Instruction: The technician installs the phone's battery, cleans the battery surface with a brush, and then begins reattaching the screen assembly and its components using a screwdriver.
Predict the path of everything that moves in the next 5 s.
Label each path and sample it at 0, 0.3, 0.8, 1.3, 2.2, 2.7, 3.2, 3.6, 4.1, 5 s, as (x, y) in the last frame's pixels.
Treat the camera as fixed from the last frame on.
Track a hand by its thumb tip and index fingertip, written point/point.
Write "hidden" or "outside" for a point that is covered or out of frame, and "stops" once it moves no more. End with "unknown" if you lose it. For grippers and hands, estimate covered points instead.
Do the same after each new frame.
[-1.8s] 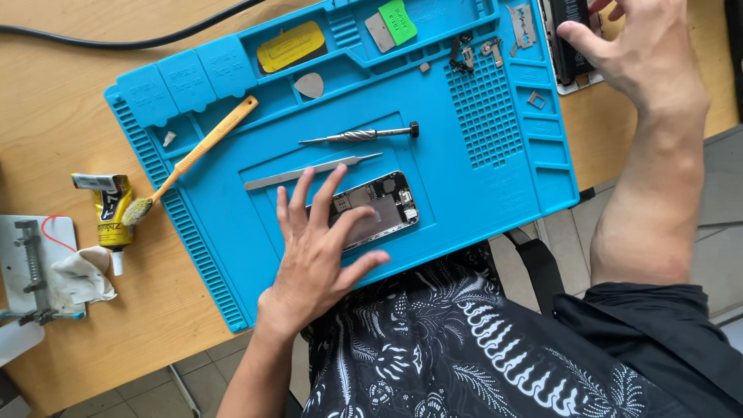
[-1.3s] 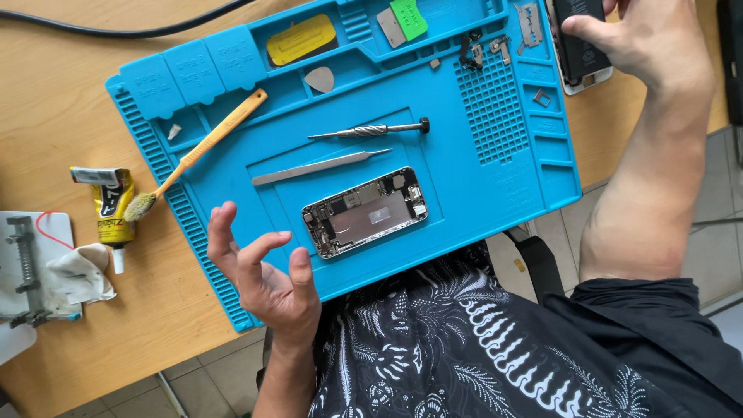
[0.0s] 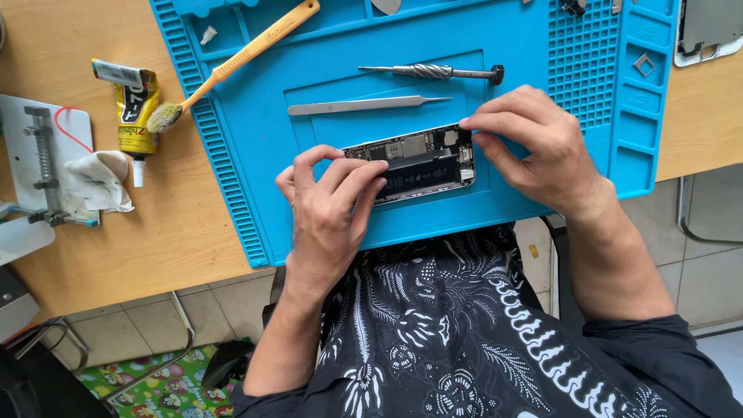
black phone battery: (416, 176) (416, 176) (415, 175) (411, 176) (409, 176) (412, 177) (417, 178) (436, 176) (408, 179) (398, 181)
left hand: (383, 174)/(383, 163) (379, 172)/(388, 163) (375, 167)/(388, 167) (392, 196)/(400, 173) (392, 195)/(399, 173) (399, 204)/(402, 174) (421, 197)/(426, 166) (417, 184)/(429, 149) (376, 164)/(374, 118) (379, 220)/(389, 186)
right hand: (474, 130)/(465, 124) (454, 161)/(449, 157) (453, 173)/(445, 162) (440, 166)/(429, 147) (435, 175)/(425, 145) (438, 186)/(432, 151) (450, 190)/(444, 167) (455, 189)/(447, 170) (461, 185)/(449, 171) (436, 216)/(407, 184)

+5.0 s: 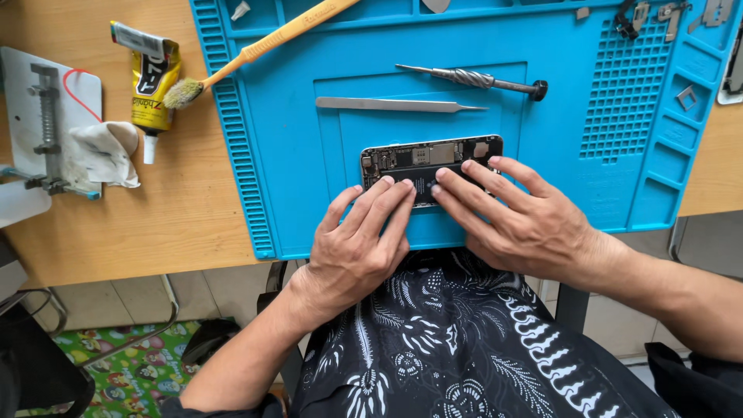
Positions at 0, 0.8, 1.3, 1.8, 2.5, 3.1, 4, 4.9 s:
yellow toothbrush: (265, 45) (265, 45) (265, 45) (265, 45) (265, 45) (273, 66) (529, 154) (462, 159)
left hand: (401, 224)/(415, 190) (413, 204)/(411, 159) (430, 219)/(406, 155) (432, 215)/(411, 152) (243, 133)/(216, 97) (256, 73)/(241, 89) (414, 223)/(422, 200) (407, 222)/(418, 202)
right hand: (458, 225)/(433, 190) (471, 204)/(461, 185) (450, 210)/(457, 167) (448, 214)/(456, 166) (485, 186)/(491, 152) (413, 139)/(404, 103) (575, 154)/(527, 146) (525, 152)/(458, 146)

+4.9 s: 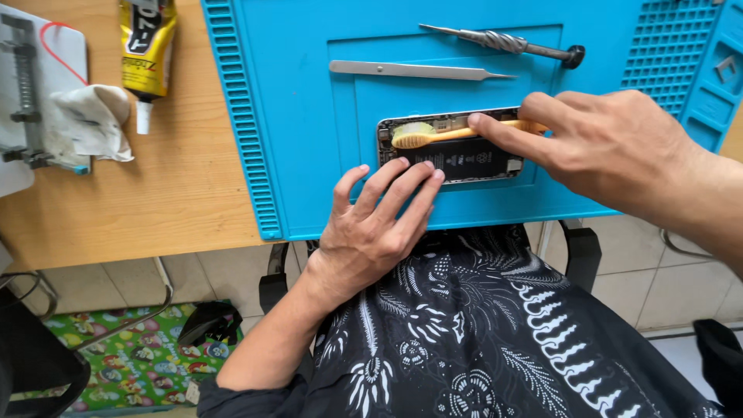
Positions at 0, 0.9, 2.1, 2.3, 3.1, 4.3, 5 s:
yellow toothbrush: (482, 131) (534, 130) (356, 132) (208, 85) (215, 85) stops
left hand: (428, 198)/(441, 176) (431, 198)/(442, 177) (319, 192)/(310, 182) (219, 159)/(187, 123) (345, 138)/(332, 104) (420, 177)/(418, 111) (441, 199)/(451, 101)
right hand: (551, 125)/(480, 117) (600, 138)/(538, 123) (565, 177)/(586, 146) (541, 128)/(545, 113) (506, 137)/(496, 116) outside outside

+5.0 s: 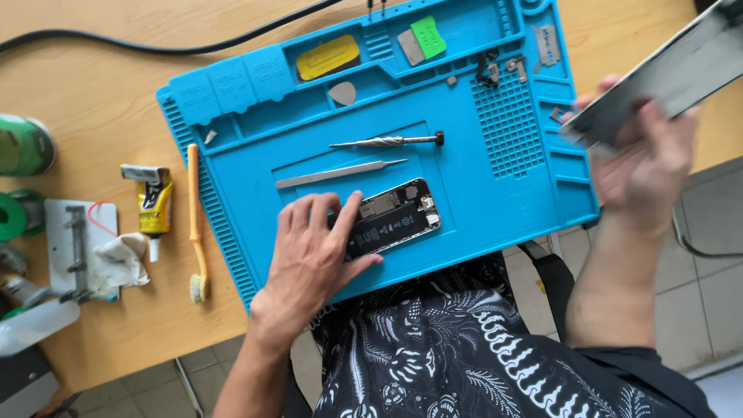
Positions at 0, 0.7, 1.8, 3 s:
black phone battery: (385, 230) (296, 113) (391, 217) (391, 217)
open phone body: (383, 219) (296, 101) (392, 207) (392, 207)
yellow toothbrush: (195, 224) hidden (190, 199) (202, 212)
phone screen assembly: (662, 79) (511, 165) hidden (654, 54)
metal precision screwdriver: (387, 142) (387, 142) (387, 142) (532, 127)
left hand: (379, 263)/(356, 193) (292, 141)/(259, 77) (195, 227)/(185, 214) (441, 76)/(461, 67)
right hand: (647, 103)/(650, 77) (509, 177)/(514, 127) unknown

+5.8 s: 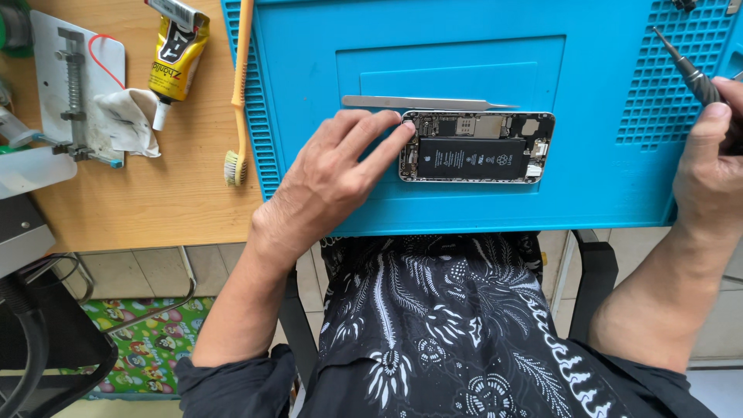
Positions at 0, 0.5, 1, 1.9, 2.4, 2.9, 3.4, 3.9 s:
metal precision screwdriver: (700, 85) (699, 82) (699, 82) (697, 83) (696, 82) (627, 131) (551, 185) (534, 198)
left hand: (375, 136)/(408, 125) (391, 126)/(407, 122) (395, 127)/(409, 119) (388, 142)/(407, 127) (387, 136)/(403, 124) (403, 145)/(404, 121) (494, 196)/(507, 148) (474, 195)/(475, 182)

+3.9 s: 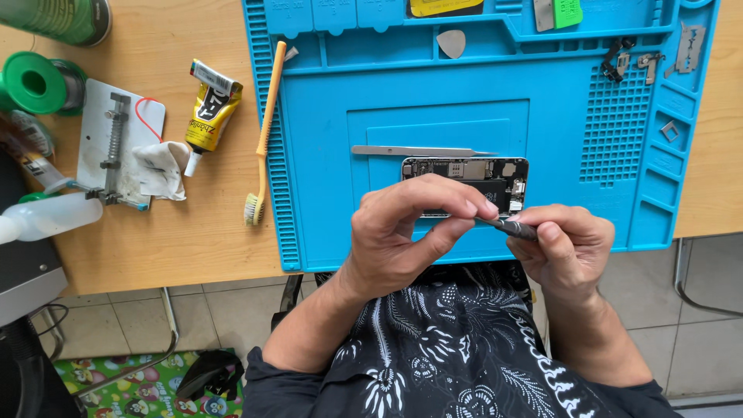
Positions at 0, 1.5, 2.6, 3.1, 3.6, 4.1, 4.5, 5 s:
metal precision screwdriver: (517, 229) (522, 219) (462, 166) (453, 168) (431, 173) (417, 177) (419, 176) (479, 163)
left hand: (470, 222)/(471, 211) (472, 232)/(456, 212) (417, 163)/(401, 153) stops
right hand: (545, 226)/(522, 218) (563, 225)/(560, 210) (473, 170)/(502, 153) (455, 175)/(481, 164) (420, 186)/(431, 178) (409, 187)/(407, 180) (415, 184)/(420, 174) (459, 172)/(521, 152)

